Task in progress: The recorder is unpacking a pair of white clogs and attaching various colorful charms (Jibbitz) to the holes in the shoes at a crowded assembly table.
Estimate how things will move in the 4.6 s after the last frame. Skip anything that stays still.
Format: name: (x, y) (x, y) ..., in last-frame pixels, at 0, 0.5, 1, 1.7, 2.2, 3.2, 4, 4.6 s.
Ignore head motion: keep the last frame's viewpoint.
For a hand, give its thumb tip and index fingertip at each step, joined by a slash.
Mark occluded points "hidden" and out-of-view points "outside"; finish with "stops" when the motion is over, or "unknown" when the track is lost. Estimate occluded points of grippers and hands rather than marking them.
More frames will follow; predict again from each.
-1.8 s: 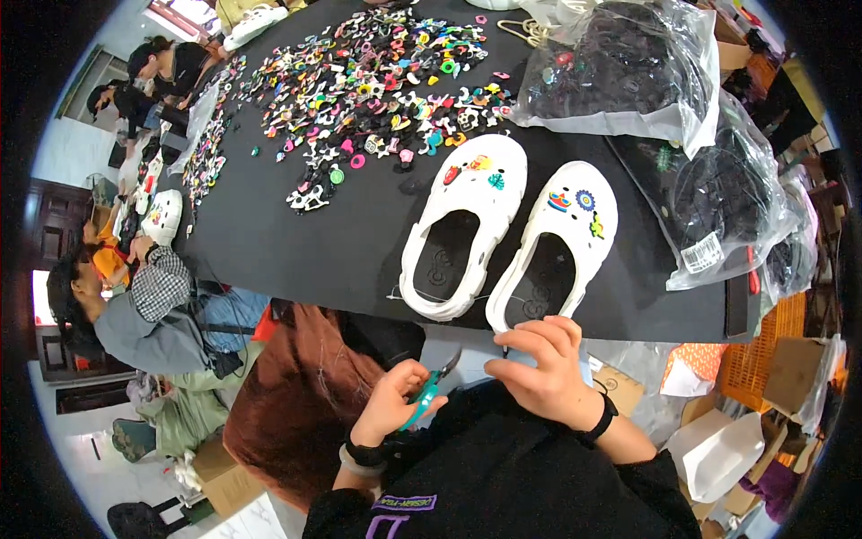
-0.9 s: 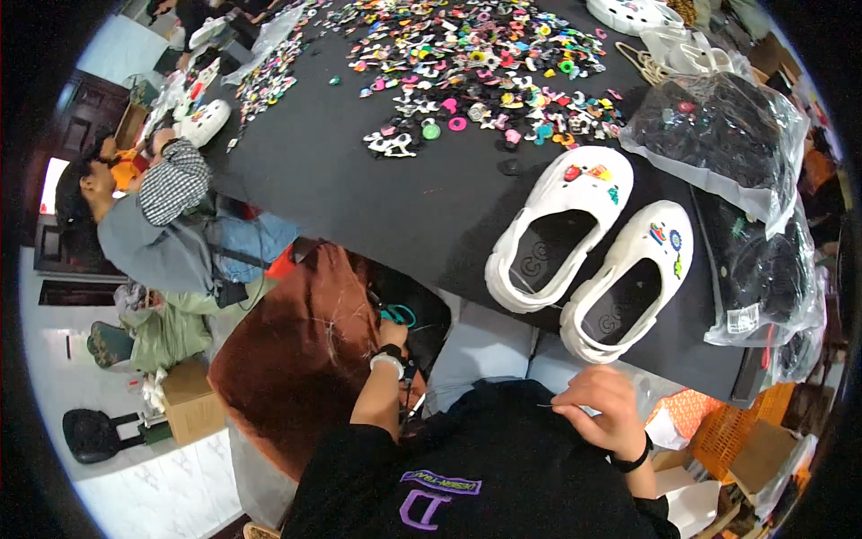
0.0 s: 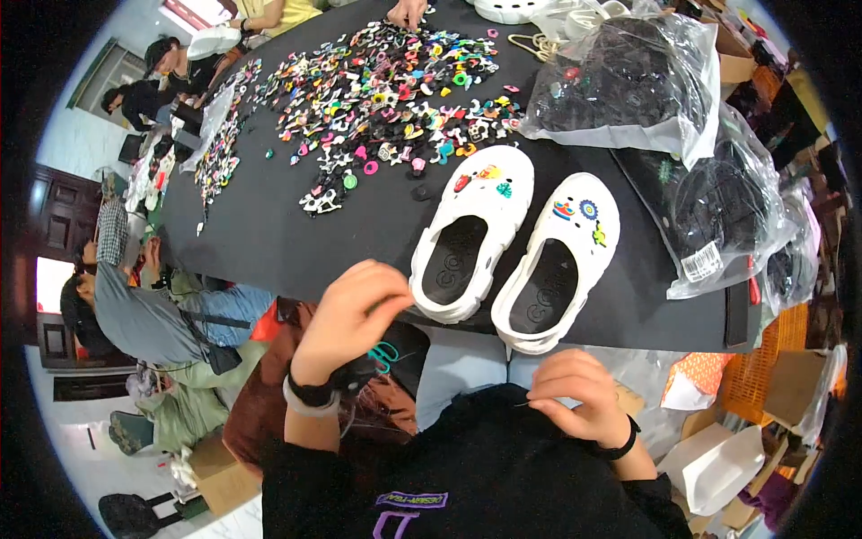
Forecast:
white clog with leaf and red charms: (471, 232) (471, 232) (471, 232) (479, 256) (487, 294) (478, 293) (479, 288) (473, 294)
white clog with blue flower and crown charms: (558, 261) (558, 261) (558, 261) (561, 264) (566, 289) stops
left hand: (394, 301)/(397, 295) (296, 408)/(298, 409) (313, 427)/(303, 429) (431, 258)/(436, 235) (446, 314)/(436, 271) (468, 329)/(430, 271) (475, 334)/(437, 251) (392, 173)/(384, 136)
right hand: (530, 405)/(531, 394) (577, 356)/(580, 347) (540, 347)/(537, 307) (492, 366)/(504, 351) (489, 414)/(522, 400) (488, 408)/(513, 397) (490, 393)/(512, 392) (489, 392)/(506, 390)

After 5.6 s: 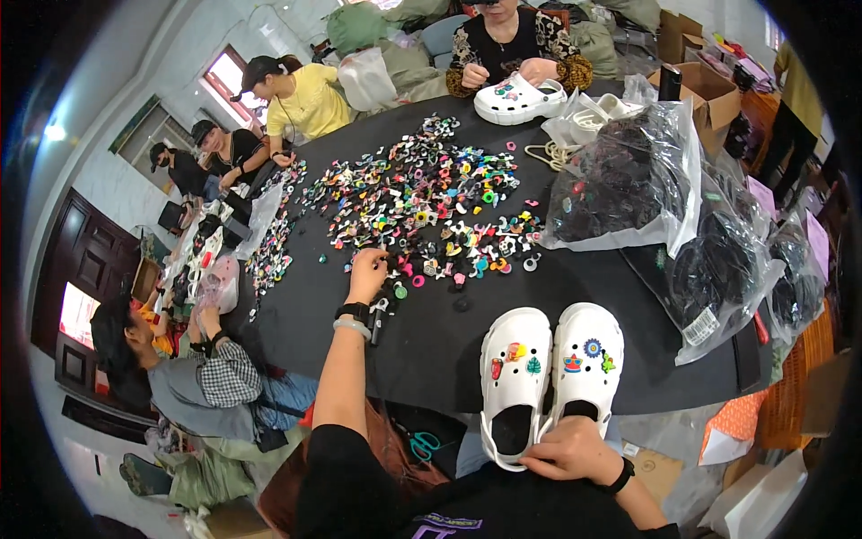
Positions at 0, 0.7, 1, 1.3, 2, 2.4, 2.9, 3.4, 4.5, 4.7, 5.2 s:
dark green oblong charm: hidden hidden (390, 256) (388, 256) (390, 249) (387, 251) (397, 266) (437, 315) (491, 376) (485, 381) (511, 378)
left hand: (383, 261)/(384, 253) (383, 260)/(380, 254) (380, 256)/(385, 246) (378, 259)/(383, 248) (380, 251)/(384, 250) (379, 256)/(381, 255) (387, 270)/(388, 265) (426, 329)/(428, 308) (473, 386)/(473, 379) (469, 390)/(468, 379) (496, 387)/(499, 372)

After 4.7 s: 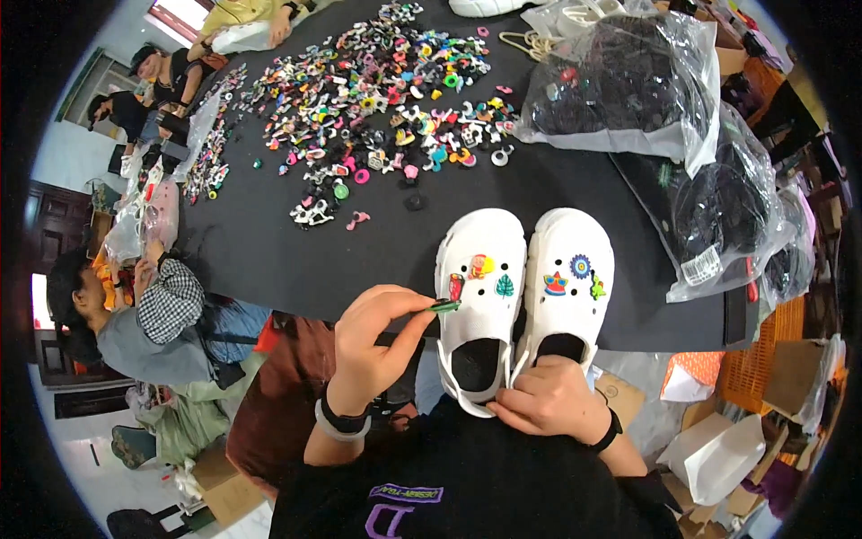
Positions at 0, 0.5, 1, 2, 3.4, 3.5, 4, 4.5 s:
dark green oblong charm: (444, 306) (477, 300) (486, 298) (475, 280) (504, 283) (504, 280) (492, 281) (481, 282)
left hand: (424, 316)/(421, 304) (458, 311)/(462, 292) (469, 309)/(476, 290) (466, 329)/(472, 275) (479, 316)/(484, 280) (482, 309)/(480, 281) (465, 303)/(471, 273) (465, 312)/(475, 286)
right hand: (496, 407)/(521, 406) (498, 410)/(518, 408) (497, 408)/(518, 407) (523, 392)/(537, 383) (516, 297)/(497, 269) (510, 289)/(504, 270) (534, 295)/(507, 274) (531, 303)/(504, 276)

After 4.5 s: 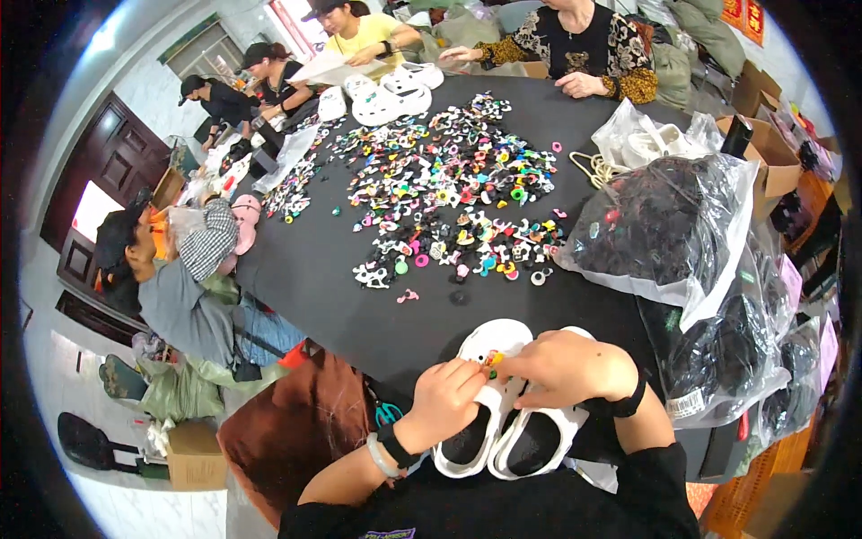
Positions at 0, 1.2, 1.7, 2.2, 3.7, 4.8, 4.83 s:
dark green oblong charm: (492, 375) (486, 376) (440, 303) stops
round green tennis ball charm: (401, 267) (401, 267) (401, 267) (399, 267) (531, 307) (492, 369) (492, 369)
left hand: (470, 395)/(484, 377) (477, 397)/(480, 379) (430, 307)/(431, 300) (404, 271)/(395, 262) (507, 320)/(517, 315) (493, 385)/(498, 356) (493, 386)/(498, 356)
right hand: (522, 403)/(508, 376) (563, 363)/(546, 332) (582, 324)/(577, 297) (579, 339)/(572, 310) (563, 324)/(559, 270) (512, 365)/(518, 347) (512, 366)/(519, 346)

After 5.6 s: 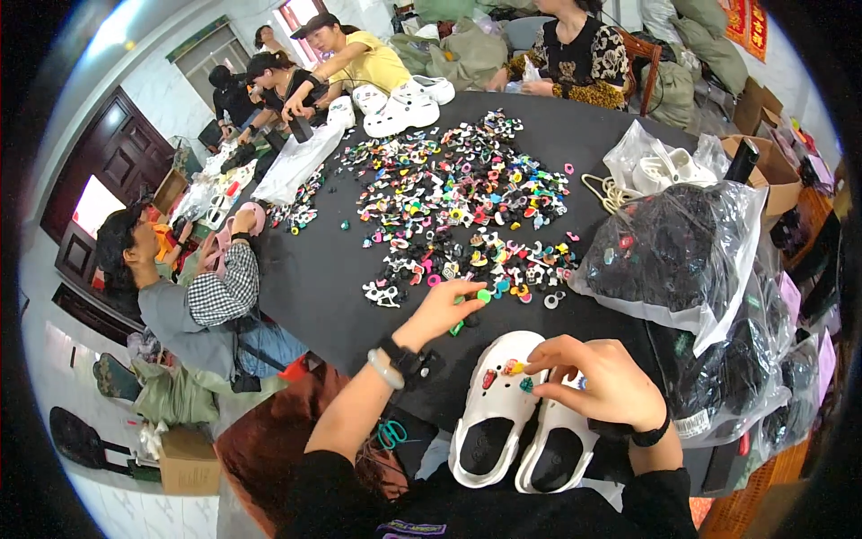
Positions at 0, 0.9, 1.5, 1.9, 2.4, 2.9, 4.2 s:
round green tennis ball charm: (483, 296) (479, 303) (479, 303) (479, 303) (479, 303) (479, 303) (462, 331)
round green tennis ball charm: hidden hidden (448, 244) (529, 328) (553, 326) (561, 323) (617, 315)
small pale green round charm: hidden hidden (424, 263) (488, 319) (453, 302) stops
left hand: (481, 304)/(486, 284) (446, 199)/(443, 196) (435, 245)/(438, 245) (512, 328)/(514, 323) (463, 304)/(475, 293) (453, 309)/(461, 291) (450, 337)/(463, 306)
right hand: (540, 393)/(541, 361) (569, 363)/(571, 336) (566, 367)/(565, 341) (547, 346)/(543, 307) (562, 328)/(550, 318) (572, 324)/(558, 312) (626, 311)/(596, 299)

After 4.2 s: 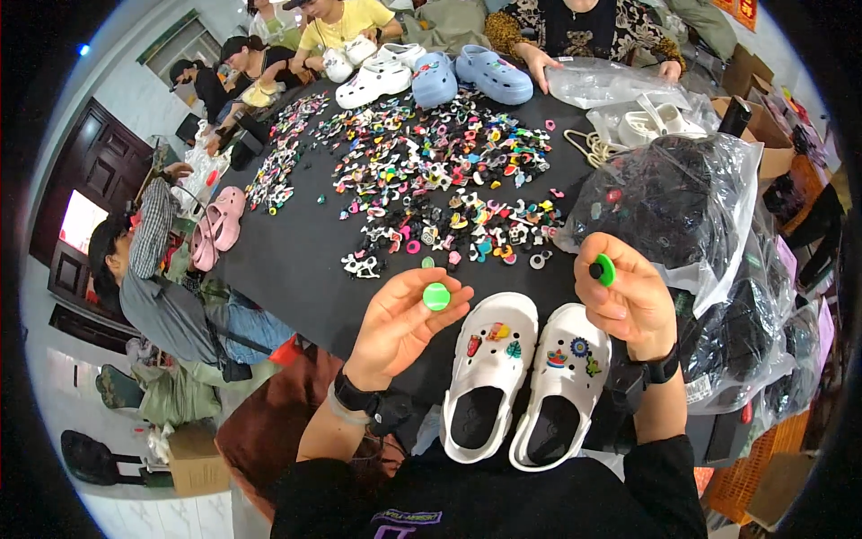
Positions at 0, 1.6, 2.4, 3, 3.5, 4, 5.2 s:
white clog with leaf and red charms: (488, 375) (488, 375) (489, 376) (488, 377) (487, 376) (482, 382) (454, 373)
round green tennis ball charm: (436, 296) (491, 349) (492, 352) (489, 352) (490, 353) (481, 361) (456, 355)
round green tennis ball charm: (603, 269) (621, 277) (618, 279) (617, 281) (628, 282) (626, 282) (579, 301)
left hand: (424, 303)/(436, 269) (475, 355)/(488, 347) (490, 394)/(493, 355) (471, 376)/(485, 349) (469, 374)/(489, 349) (461, 385)/(479, 363) (439, 374)/(451, 363)
right hand: (613, 265)/(579, 253) (631, 261)/(596, 250) (628, 265)/(592, 257) (627, 265)/(588, 258) (629, 267)/(601, 259) (628, 267)/(601, 258) (584, 284)/(554, 283)

